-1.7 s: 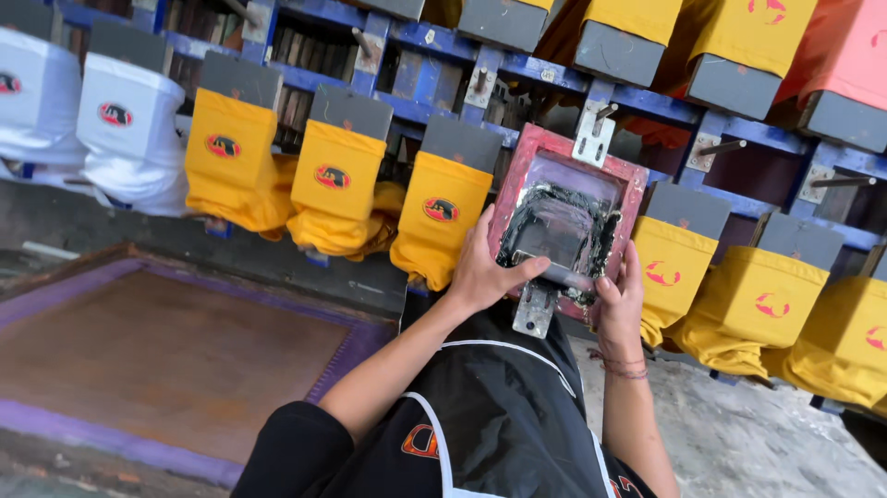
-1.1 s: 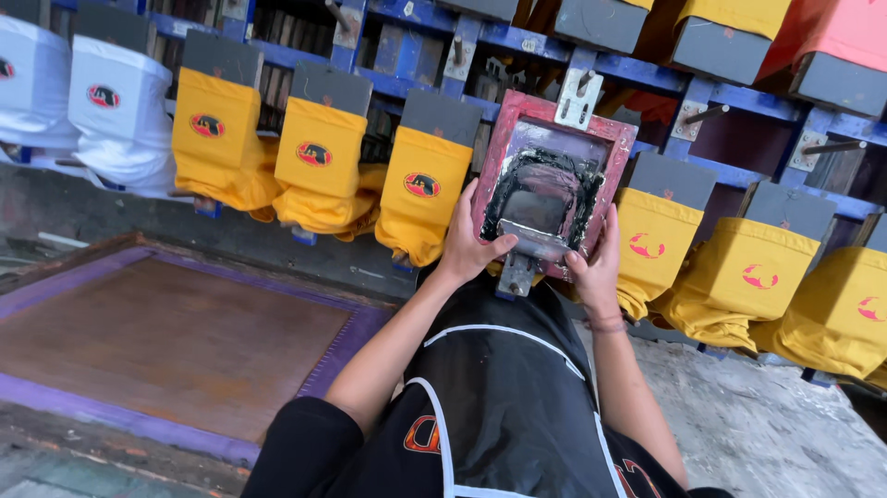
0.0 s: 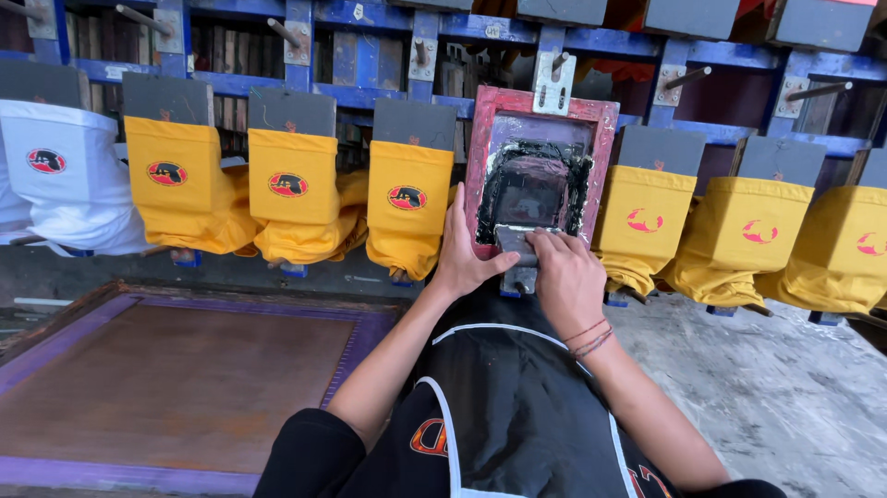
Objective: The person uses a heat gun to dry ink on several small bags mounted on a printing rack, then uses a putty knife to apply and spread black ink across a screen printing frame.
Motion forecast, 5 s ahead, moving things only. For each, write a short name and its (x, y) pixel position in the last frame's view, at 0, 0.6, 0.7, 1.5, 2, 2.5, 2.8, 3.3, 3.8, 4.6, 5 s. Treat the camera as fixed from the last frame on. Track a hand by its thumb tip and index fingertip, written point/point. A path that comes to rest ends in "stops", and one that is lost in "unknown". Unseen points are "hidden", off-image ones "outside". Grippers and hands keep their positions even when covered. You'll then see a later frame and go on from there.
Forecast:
small red screen printing frame: (538, 177) (567, 187) (607, 202) (675, 199) (682, 194) (680, 190) (676, 192) (779, 225) (808, 215) (825, 205) (820, 203)
small gray ink squeegee: (524, 242) (557, 257) (597, 268) (664, 258) (661, 252) (647, 252) (666, 260) (767, 284) (794, 271) (773, 256) (771, 263)
left hand: (519, 264)/(459, 182) (544, 271)/(476, 187) (593, 278)/(520, 195) (674, 264)/(590, 196) (662, 256)/(586, 190) (661, 274)/(584, 190) (657, 273)/(583, 193) (797, 299)/(694, 211) (857, 289)/(730, 218) (808, 281)/(713, 203) (805, 287)/(716, 204)
right hand: (542, 250)/(528, 239) (608, 268)/(640, 199) (649, 274)/(674, 216) (703, 264)/(729, 202) (649, 286)/(676, 221) (668, 265)/(651, 250) (701, 274)/(761, 203) (816, 303)/(825, 241) (827, 263)/(841, 212) (793, 265)/(786, 257) (789, 278)/(778, 263)

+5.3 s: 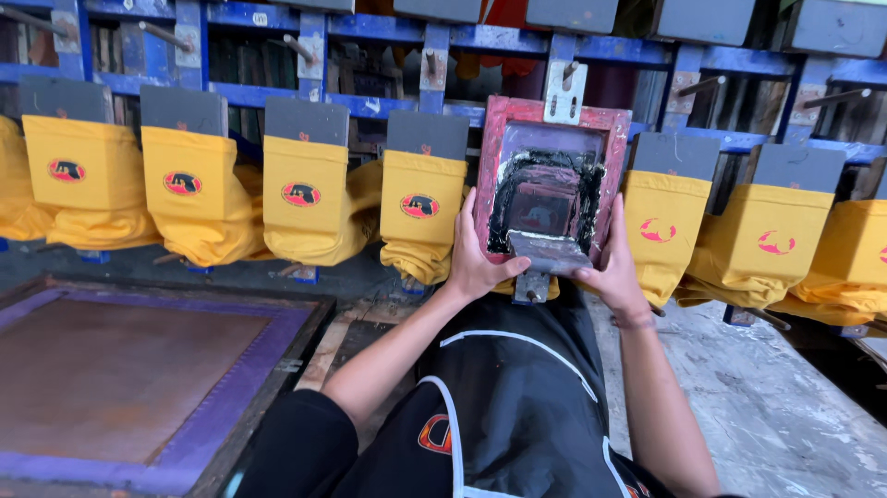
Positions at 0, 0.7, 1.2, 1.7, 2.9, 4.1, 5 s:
small red screen printing frame: (552, 187) (688, 193) (689, 201) (696, 203) (781, 222) (839, 217) (873, 226)
small gray ink squeegee: (547, 255) (679, 250) (683, 264) (687, 265) (763, 287) (790, 263) (857, 297)
left hand: (528, 268)/(470, 188) (701, 261)/(607, 195) (690, 283)/(607, 204) (676, 278)/(599, 199) (794, 307)/(687, 212) (820, 302)/(726, 216) outside/(775, 223)
right hand: (571, 272)/(621, 196) (711, 249)/(746, 198) (707, 279)/(749, 210) (680, 307)/(756, 217) (812, 300)/(822, 242) (820, 272)/(805, 264) outside

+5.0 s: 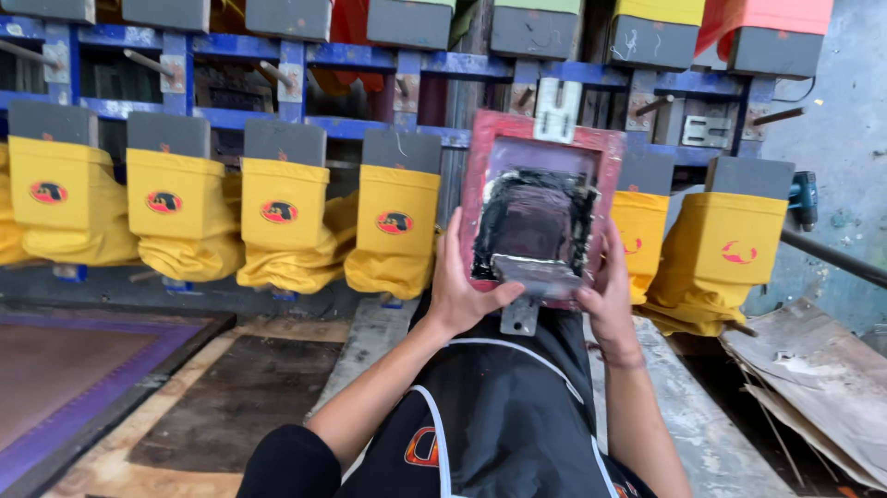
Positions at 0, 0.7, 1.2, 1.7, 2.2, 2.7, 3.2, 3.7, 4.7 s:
small red screen printing frame: (539, 209) (647, 209) stops
small gray ink squeegee: (535, 277) (646, 271) (650, 277) (653, 276) (645, 229) (679, 243) (674, 235) (621, 255) (631, 273)
left hand: (521, 296)/(456, 208) (646, 286)/(568, 215) (648, 295)/(571, 217) (640, 288)/(566, 215) (630, 280)/(565, 212) (624, 277)/(568, 210) (621, 273)/(566, 210) (598, 261)/(566, 214) (616, 267)/(565, 213)
right hand: (583, 291)/(617, 220) (681, 280)/(709, 216) (689, 291)/(715, 220) (647, 313)/(689, 230) (667, 248)/(662, 230) (670, 270)/(695, 257) (658, 256)/(685, 246) (645, 249)/(625, 258) (664, 282)/(637, 267)

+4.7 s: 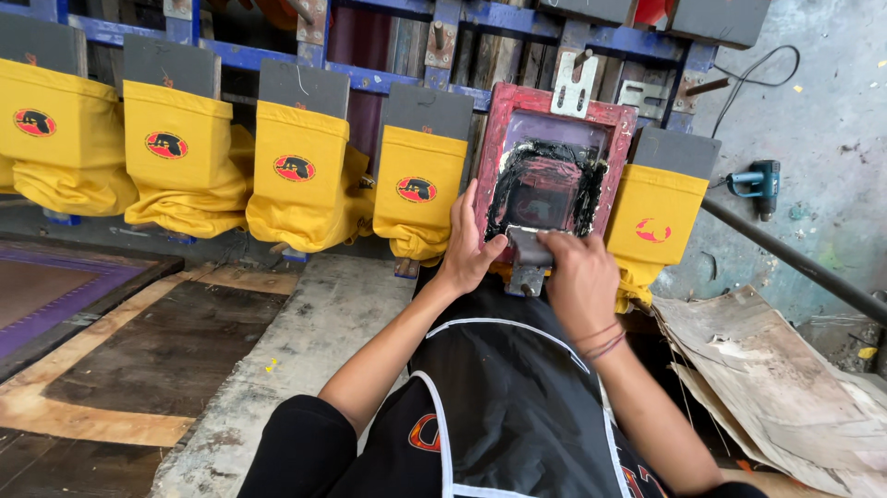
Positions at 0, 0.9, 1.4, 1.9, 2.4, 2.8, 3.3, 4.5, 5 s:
small red screen printing frame: (553, 177) (554, 182) (615, 207) (652, 226) (662, 213) (688, 220) (698, 210) (718, 217) (718, 218)
small gray ink squeegee: (535, 246) (545, 251) (593, 285) (651, 285) (656, 279) (686, 286) (693, 281) (709, 282) (710, 283)
left hand: (509, 238)/(475, 177) (528, 267)/(471, 176) (577, 313)/(515, 198) (663, 305)/(568, 220) (665, 289)/(578, 208) (702, 301)/(603, 219) (702, 297)/(612, 213) (698, 290)/(618, 213) (705, 298)/(615, 212)
right hand: (565, 257)/(541, 240) (574, 277)/(621, 203) (632, 321)/(684, 228) (698, 297)/(713, 237) (696, 289)/(722, 228) (735, 297)/(745, 229) (730, 295)/(750, 223) outside/(871, 165) (824, 291)/(806, 216)

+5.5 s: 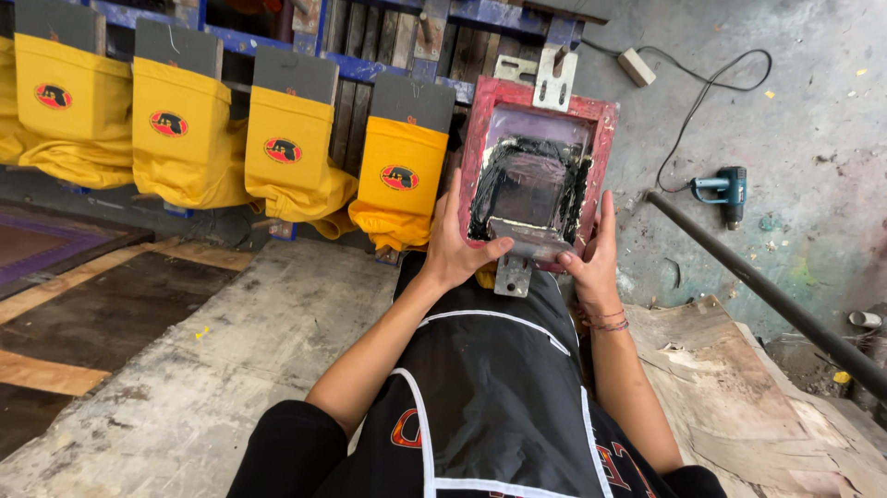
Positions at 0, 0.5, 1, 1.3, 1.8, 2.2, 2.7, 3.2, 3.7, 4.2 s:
small red screen printing frame: (538, 174) (534, 171) (528, 167) (527, 165) (520, 169) (519, 173) (524, 188) stops
small gray ink squeegee: (531, 242) (520, 239) (507, 233) (514, 203) (504, 234) (509, 238) (519, 246) (511, 240) (522, 217) (527, 206)
left hand: (511, 249)/(455, 168) (500, 248)/(452, 167) (495, 240)/(450, 166) (486, 233)/(449, 162) (489, 248)/(446, 163) (488, 250)/(444, 166) (490, 242)/(448, 175) (488, 239)/(449, 172) (470, 216)/(449, 172) (469, 215)/(450, 171)
right hand: (567, 254)/(615, 194) (544, 262)/(605, 196) (503, 268)/(523, 207) (541, 214)/(524, 206) (526, 249)/(510, 232) (545, 256)/(605, 196) (561, 255)/(594, 203) (539, 260)/(523, 236) (545, 238)/(544, 224) (549, 230)/(554, 223)

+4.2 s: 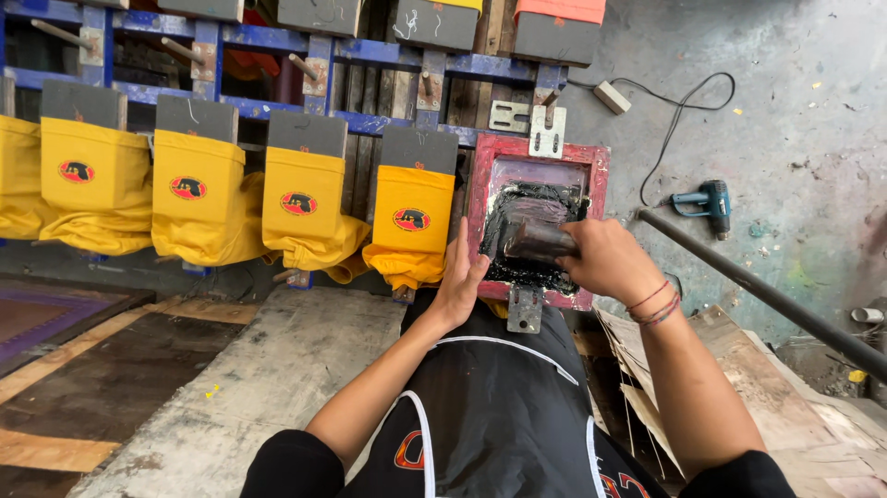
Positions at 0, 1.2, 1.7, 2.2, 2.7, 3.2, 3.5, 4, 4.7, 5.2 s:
small gray ink squeegee: (541, 241) (531, 237) (522, 280) (533, 256) (532, 222) (526, 284) (527, 248) (528, 251) (528, 261) (536, 226)
right hand: (564, 262)/(567, 255) (545, 262)/(551, 253) (553, 291)/(534, 278) (560, 268)/(562, 268) (556, 236)/(559, 232) (555, 308)/(536, 274) (554, 267)/(538, 239) (558, 271)/(537, 243) (555, 273)/(542, 257) (558, 243)/(558, 238)

